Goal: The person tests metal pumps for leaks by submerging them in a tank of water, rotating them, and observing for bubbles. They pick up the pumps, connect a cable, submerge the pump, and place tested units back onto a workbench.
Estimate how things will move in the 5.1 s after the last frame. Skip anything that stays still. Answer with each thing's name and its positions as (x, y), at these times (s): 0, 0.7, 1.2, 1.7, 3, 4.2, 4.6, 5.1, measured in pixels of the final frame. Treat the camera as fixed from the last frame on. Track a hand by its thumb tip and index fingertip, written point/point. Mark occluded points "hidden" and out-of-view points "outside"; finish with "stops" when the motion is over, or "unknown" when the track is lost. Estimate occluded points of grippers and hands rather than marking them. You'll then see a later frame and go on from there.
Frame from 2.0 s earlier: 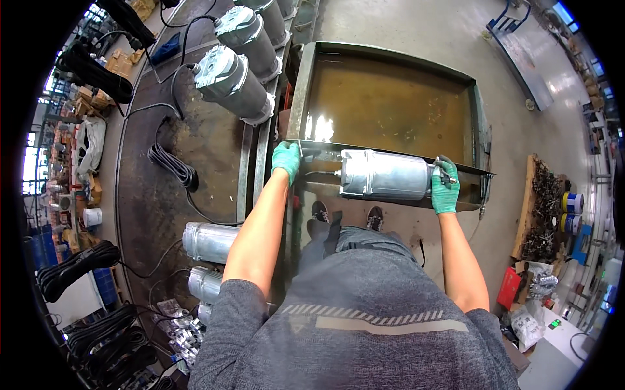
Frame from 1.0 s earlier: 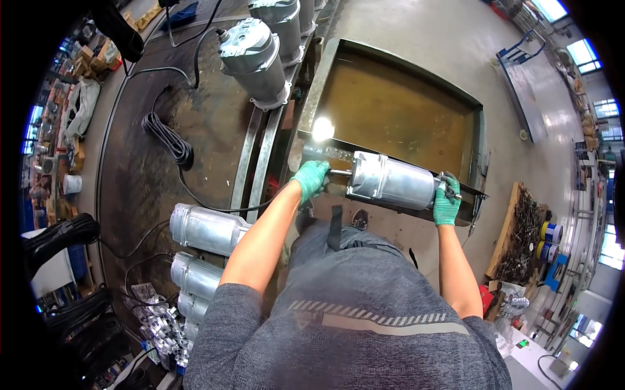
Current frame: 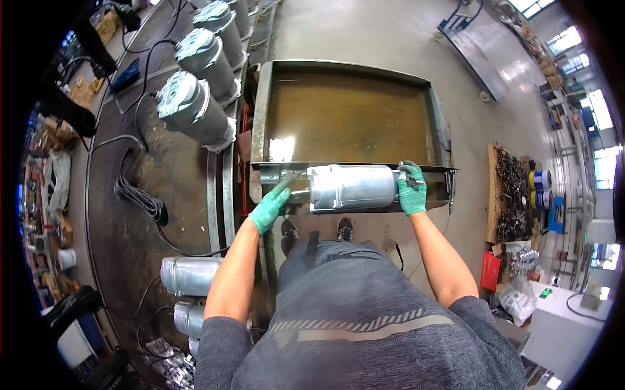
silver metal pump with black cable: (353, 188) (351, 190) (350, 189) (349, 190) (343, 189) (368, 187) (366, 184) (355, 188)
metal air nozzle on a hose: (452, 190) (452, 190) (452, 190) (452, 190) (452, 190) (436, 177) (346, 210) (270, 229)
left hand: (291, 192)/(296, 181) (290, 200)/(291, 185) (291, 188)/(294, 181) (294, 192)/(297, 186) (285, 200)/(277, 192) (342, 190)/(332, 167) (303, 162)/(311, 159) (263, 185)/(267, 192)
right hand: (400, 174)/(400, 167) (400, 177)/(402, 167) (399, 176)/(400, 166) (400, 177)/(405, 165) (393, 178)/(398, 166) (427, 199)/(423, 199) (362, 226)/(359, 211) (395, 189)/(409, 162)

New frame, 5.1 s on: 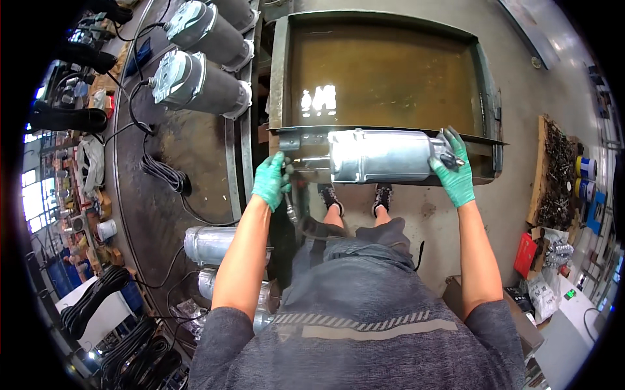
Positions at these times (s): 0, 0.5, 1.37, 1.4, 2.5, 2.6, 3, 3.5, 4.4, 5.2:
silver metal pump with black cable: (383, 157) (383, 157) (382, 157) (383, 157) (419, 162) (419, 162) (419, 162) (382, 157) (415, 90) (385, 94)
metal air nozzle on a hose: (289, 200) (290, 199) (292, 197) (292, 197) (452, 186) (472, 180) (492, 170) (492, 169) stops
left hand: (281, 153)/(286, 160) (296, 150)/(299, 159) (295, 151)/(298, 159) (295, 151)/(298, 159) (463, 142)/(461, 135) (458, 142)/(451, 128) (253, 176)/(251, 166) (274, 183)/(263, 176) (291, 115)/(278, 121) (322, 101)/(315, 112)
right hand: (431, 159)/(448, 129) (440, 151)/(437, 139) (439, 149)/(436, 139) (439, 149)/(436, 139) (442, 204)/(447, 196) (470, 203)/(474, 199) (489, 180)/(492, 183) (460, 173)/(464, 145) (475, 79)/(470, 83) (430, 90)/(428, 83)

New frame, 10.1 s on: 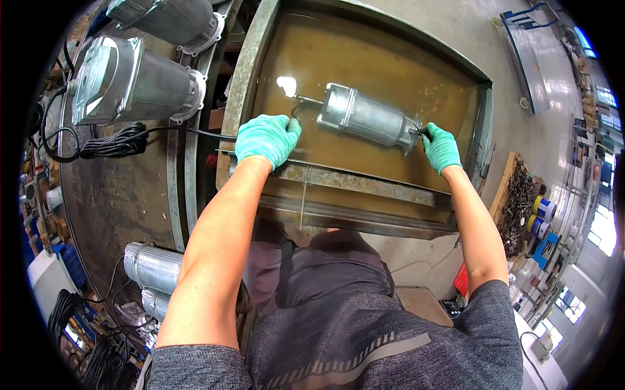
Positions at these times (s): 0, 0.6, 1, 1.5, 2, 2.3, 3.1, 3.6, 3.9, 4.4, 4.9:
right hand: (425, 135)/(426, 132) (424, 136)/(425, 132) (424, 136)/(424, 131) (461, 163)/(460, 164) (460, 161)/(460, 164) (458, 160)/(458, 163) stops

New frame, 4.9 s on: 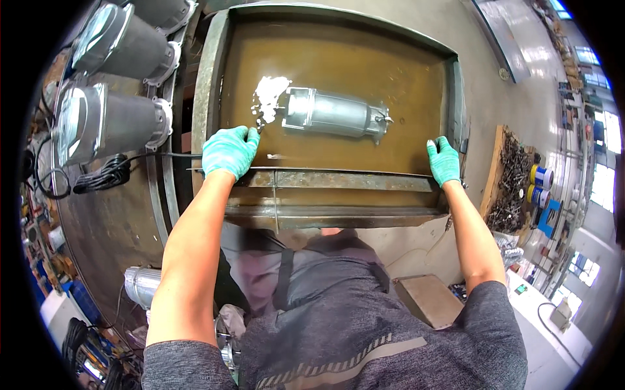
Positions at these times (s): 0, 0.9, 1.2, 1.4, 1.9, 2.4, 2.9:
silver metal pump with black cable: (334, 114) (326, 114) (327, 114) (326, 113) (326, 113) (342, 117) (368, 149)
left hand: (254, 130)/(244, 142) (256, 124)/(251, 138) (257, 125)/(251, 139) (258, 127)/(251, 138) (259, 129)/(249, 135) (250, 117)/(241, 124) (142, 125)/(147, 135)
right hand: (429, 141)/(435, 143) (392, 120)/(401, 118) (393, 119)/(402, 119) (392, 120)/(400, 120) (388, 119)/(398, 118) (398, 102)/(409, 104) (465, 128)/(458, 116)

